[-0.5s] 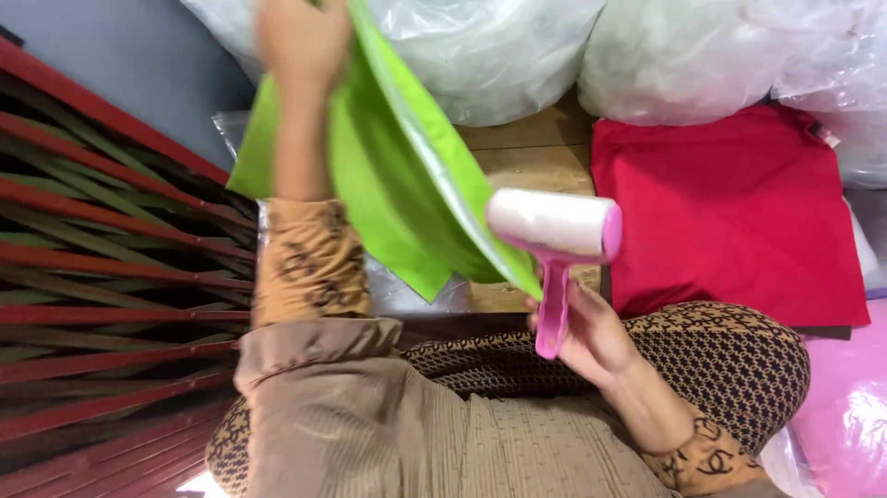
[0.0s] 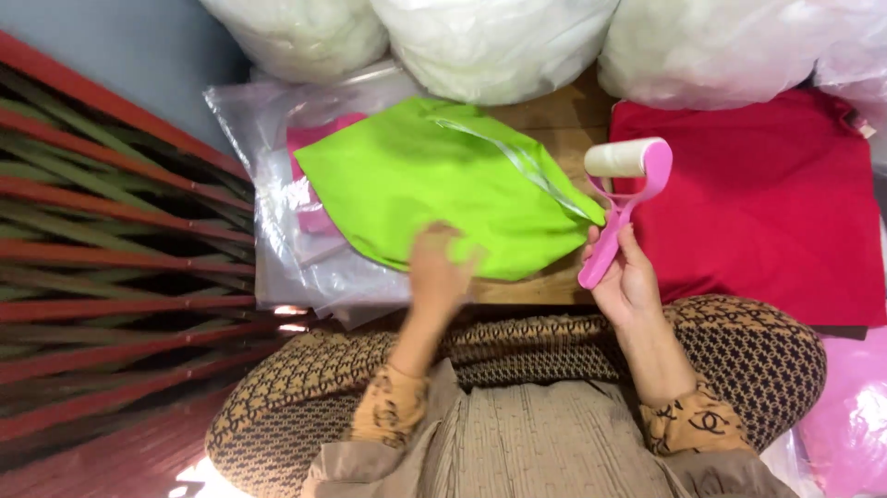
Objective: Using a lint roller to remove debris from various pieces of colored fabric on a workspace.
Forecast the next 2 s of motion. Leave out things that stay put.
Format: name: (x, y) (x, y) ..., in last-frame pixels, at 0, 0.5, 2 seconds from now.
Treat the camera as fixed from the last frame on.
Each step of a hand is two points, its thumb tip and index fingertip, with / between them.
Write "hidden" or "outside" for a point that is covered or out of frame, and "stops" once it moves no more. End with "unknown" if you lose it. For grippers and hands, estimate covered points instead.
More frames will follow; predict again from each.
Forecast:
lime green fabric cover: (443, 187) (503, 191) (431, 198)
pink lint roller: (622, 196) (777, 168) (452, 183)
left hand: (480, 246)/(456, 225) (380, 261)/(393, 220) (404, 216)/(376, 193)
right hand: (628, 222)/(608, 215) (780, 225)/(746, 188) (481, 197)/(478, 182)

